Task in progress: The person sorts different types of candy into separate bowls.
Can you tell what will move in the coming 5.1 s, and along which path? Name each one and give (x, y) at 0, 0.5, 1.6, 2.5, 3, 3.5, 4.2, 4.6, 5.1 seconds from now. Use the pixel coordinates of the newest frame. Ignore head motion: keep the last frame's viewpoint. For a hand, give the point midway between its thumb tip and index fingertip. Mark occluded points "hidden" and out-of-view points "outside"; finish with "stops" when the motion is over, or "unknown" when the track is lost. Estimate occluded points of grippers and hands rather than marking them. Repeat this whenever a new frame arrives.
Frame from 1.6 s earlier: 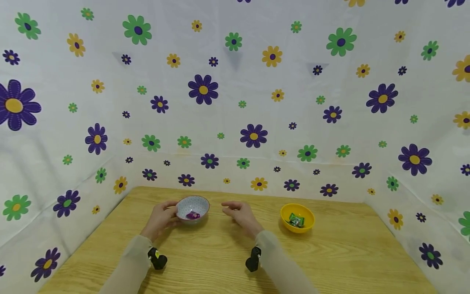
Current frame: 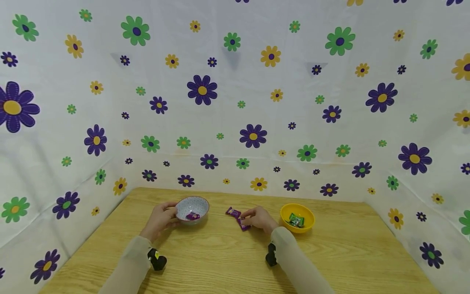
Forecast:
purple wrapped candy: (244, 225) (245, 226) (232, 218) (205, 208) (200, 210) (202, 208) (196, 214) stops
right hand: (234, 214) (236, 216) (226, 208) (203, 198) (197, 201) (200, 197) (199, 201) (208, 200) (221, 201)

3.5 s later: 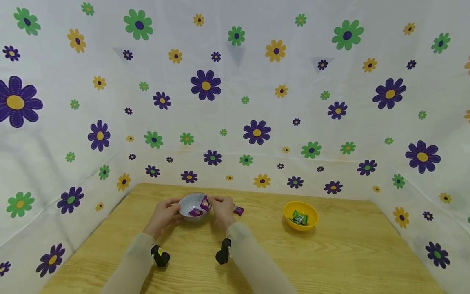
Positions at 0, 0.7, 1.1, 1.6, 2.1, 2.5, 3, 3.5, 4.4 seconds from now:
purple wrapped candy: (239, 211) (239, 211) (239, 211) (239, 211) (236, 209) (235, 209) (236, 211) (236, 211) (226, 206)
right hand: (203, 194) (202, 197) (211, 197) (224, 198) (230, 202) (229, 204) (229, 206) (229, 206) (222, 202)

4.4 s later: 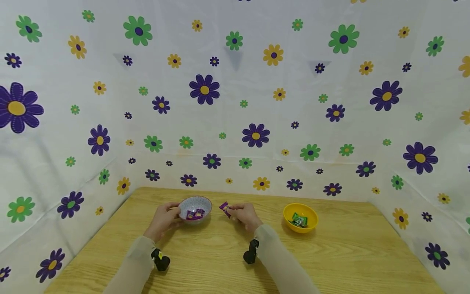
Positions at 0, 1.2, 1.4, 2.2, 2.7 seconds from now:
purple wrapped candy: (225, 208) (201, 201) (197, 202) (198, 210) (199, 210)
right hand: (221, 205) (199, 199) (196, 200) (195, 204) unknown

